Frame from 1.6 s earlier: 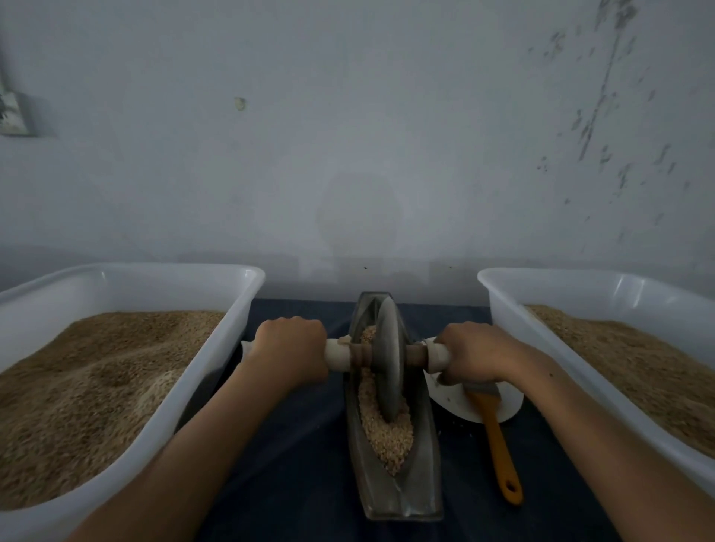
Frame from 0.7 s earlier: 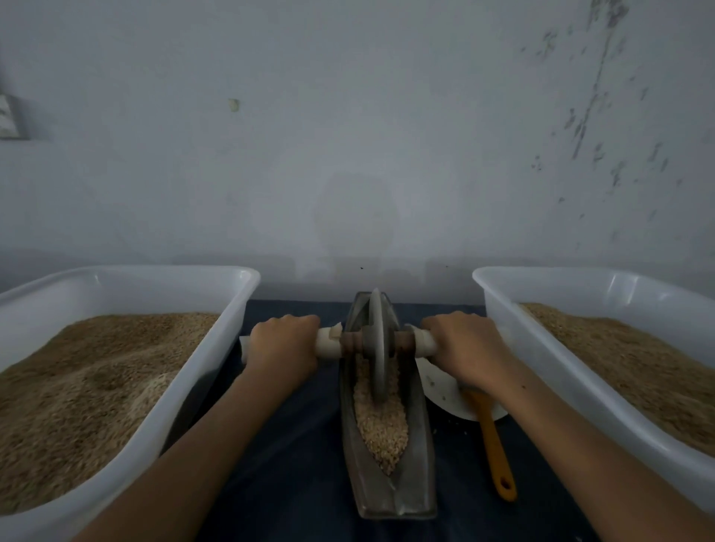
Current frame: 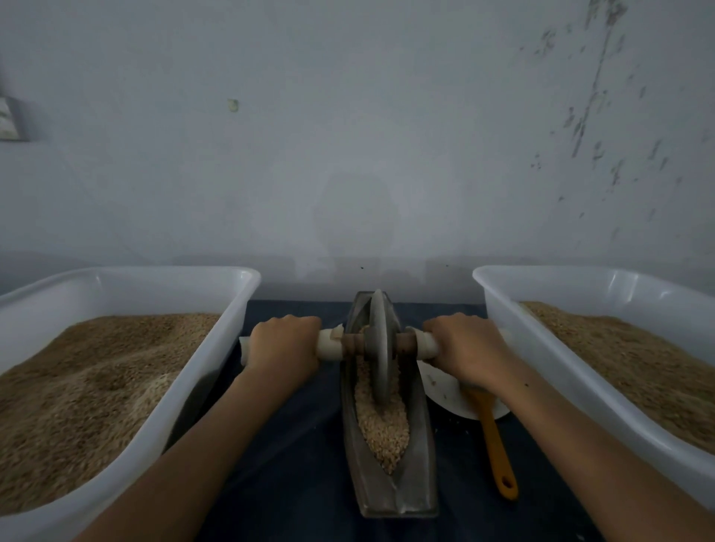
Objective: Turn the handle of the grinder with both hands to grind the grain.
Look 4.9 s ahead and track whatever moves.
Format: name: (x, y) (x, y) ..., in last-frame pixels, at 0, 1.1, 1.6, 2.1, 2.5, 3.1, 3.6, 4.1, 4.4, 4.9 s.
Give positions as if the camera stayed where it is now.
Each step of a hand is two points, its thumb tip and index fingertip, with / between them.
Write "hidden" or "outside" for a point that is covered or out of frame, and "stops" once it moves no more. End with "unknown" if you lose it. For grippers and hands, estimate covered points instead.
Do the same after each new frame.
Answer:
metal grinding wheel with white handles: (381, 345) (379, 356) (382, 346) (387, 354) (382, 354) (382, 348) (381, 348) (385, 359) (382, 346) (384, 358)
left hand: (319, 346)/(314, 335) (315, 376)/(309, 355) (321, 349)/(315, 336) (320, 353)/(312, 340) (318, 363)/(311, 346) (321, 348)/(314, 334) (319, 348)/(313, 337) (318, 364)/(312, 352) (323, 343)/(319, 332) (317, 371)/(312, 350)
right hand: (422, 345)/(431, 349) (434, 366)/(433, 358) (423, 344)/(429, 348) (431, 372)/(434, 365) (429, 361)/(432, 363) (426, 346)/(429, 350) (427, 349)/(430, 353) (433, 380)/(429, 368) (423, 347)/(425, 350) (432, 374)/(427, 363)

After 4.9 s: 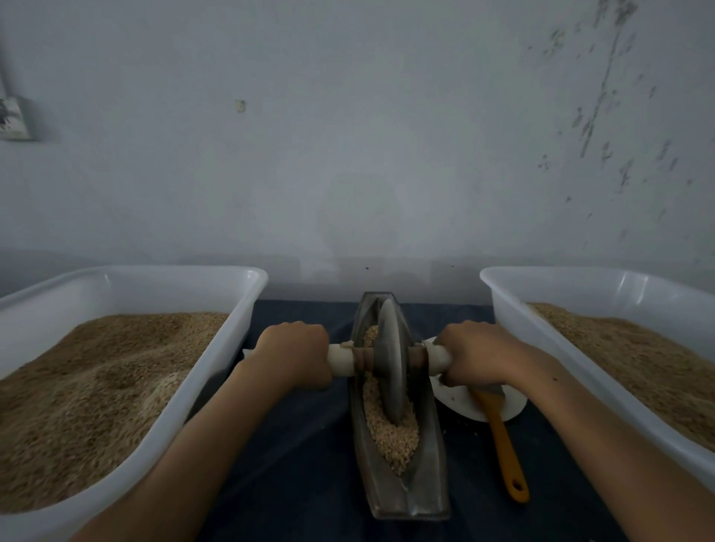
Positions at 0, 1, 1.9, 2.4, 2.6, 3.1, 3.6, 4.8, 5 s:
left hand: (325, 371)/(319, 350) (328, 352)/(323, 339) (329, 352)/(321, 338) (325, 356)/(319, 342) (328, 350)/(321, 336) (326, 358)/(318, 345) (323, 359)/(315, 346) (325, 357)/(317, 345) (328, 347)/(322, 338)
right hand: (439, 375)/(435, 364) (434, 353)/(437, 357) (431, 344)/(435, 347) (435, 359)/(439, 362) (429, 346)/(435, 350) (436, 367)/(437, 364) (433, 366)/(437, 361) (430, 355)/(435, 358) (423, 348)/(433, 350)

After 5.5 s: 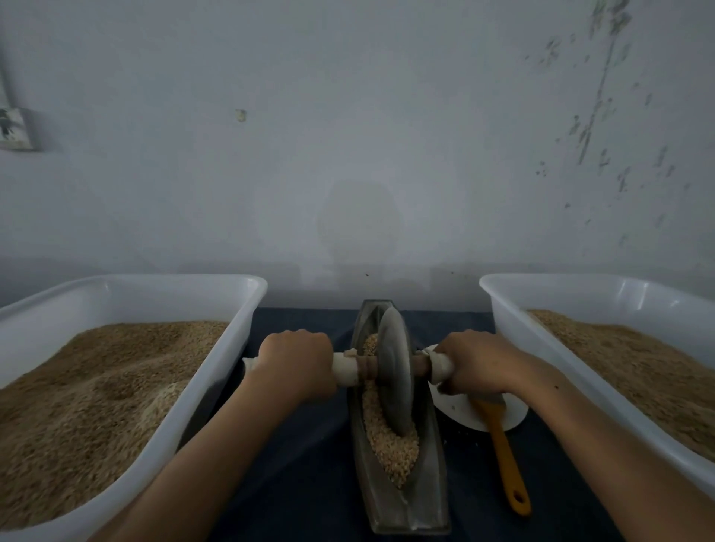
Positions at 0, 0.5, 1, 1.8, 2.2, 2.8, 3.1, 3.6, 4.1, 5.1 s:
metal grinding wheel with white handles: (394, 368) (388, 359) (394, 363) (389, 362) (387, 361) (384, 355) (388, 364) (390, 354) (397, 368) (391, 358)
left hand: (326, 374)/(317, 355) (326, 365)/(318, 352) (330, 360)/(322, 346) (327, 367)/(319, 352) (325, 367)/(318, 352) (325, 361)/(320, 348) (324, 372)/(315, 356) (329, 350)/(323, 336) (326, 362)/(318, 349) (320, 360)/(319, 345)
right hand: (436, 387)/(432, 375) (427, 361)/(433, 361) (431, 382)/(432, 373) (429, 368)/(435, 368) (428, 367)/(435, 366) (426, 349)/(430, 351) (434, 369)/(438, 369) (421, 361)/(432, 358) (436, 391)/(431, 379) (420, 366)/(429, 363)

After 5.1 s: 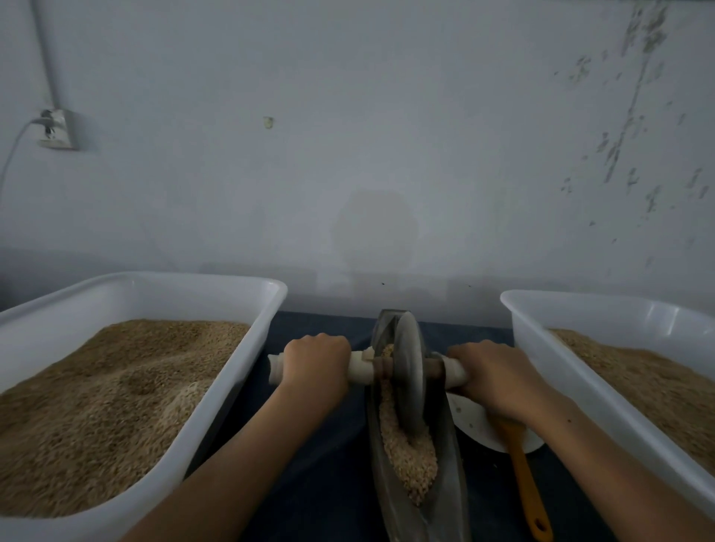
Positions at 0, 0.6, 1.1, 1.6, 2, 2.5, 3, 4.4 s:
left hand: (338, 368)/(337, 352) (341, 388)/(334, 364) (341, 376)/(334, 359) (342, 376)/(336, 358) (343, 382)/(334, 364) (342, 365)/(337, 351) (341, 379)/(334, 360) (342, 385)/(333, 366)
right hand: (438, 380)/(448, 378) (449, 399)/(449, 388) (438, 375)/(450, 372) (440, 379)/(450, 378) (452, 395)/(452, 387) (438, 371)/(449, 368) (450, 387)/(454, 383) (458, 389)/(457, 384)

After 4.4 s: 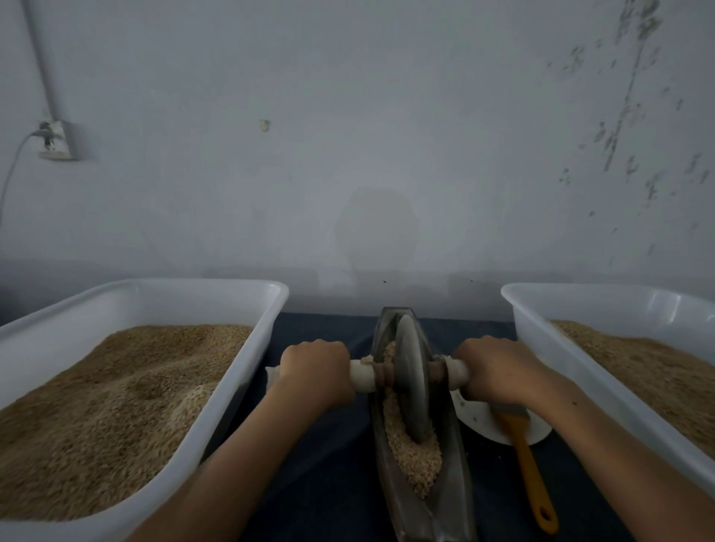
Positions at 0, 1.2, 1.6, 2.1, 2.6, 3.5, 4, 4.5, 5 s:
left hand: (345, 383)/(336, 365) (344, 377)/(337, 362) (344, 369)/(338, 353) (346, 387)/(337, 364) (347, 364)/(341, 351) (346, 375)/(338, 360) (349, 365)/(344, 352) (345, 386)/(335, 364) (345, 381)/(336, 363)
right hand: (461, 384)/(460, 379) (452, 366)/(456, 369) (447, 366)/(453, 370) (462, 399)/(457, 384) (445, 368)/(453, 369) (454, 384)/(459, 379) (446, 365)/(456, 370) (455, 390)/(459, 382) (454, 394)/(455, 380)

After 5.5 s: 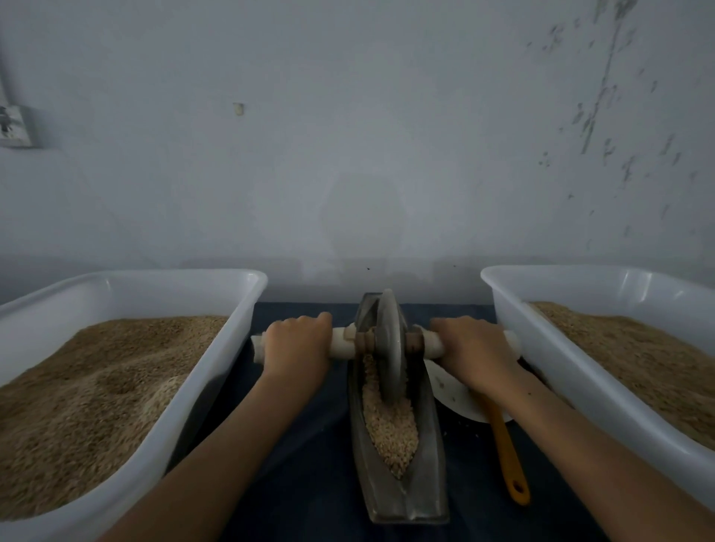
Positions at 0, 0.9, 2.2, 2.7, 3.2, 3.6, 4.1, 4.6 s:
metal grinding wheel with white handles: (390, 343) (385, 349) (389, 345) (391, 360) (390, 354) (389, 352) (391, 360) (388, 349)
left hand: (328, 339)/(323, 324) (323, 356)/(317, 343) (328, 344)/(323, 333) (323, 370)/(314, 350) (324, 357)/(316, 344) (323, 356)/(317, 342) (324, 368)/(315, 350) (324, 351)/(318, 342)
right hand: (426, 342)/(431, 344) (430, 350)/(436, 352) (431, 343)/(436, 347) (439, 384)/(441, 369) (433, 367)/(437, 360) (427, 358)/(434, 358) (437, 382)/(434, 363) (427, 357)/(435, 355)

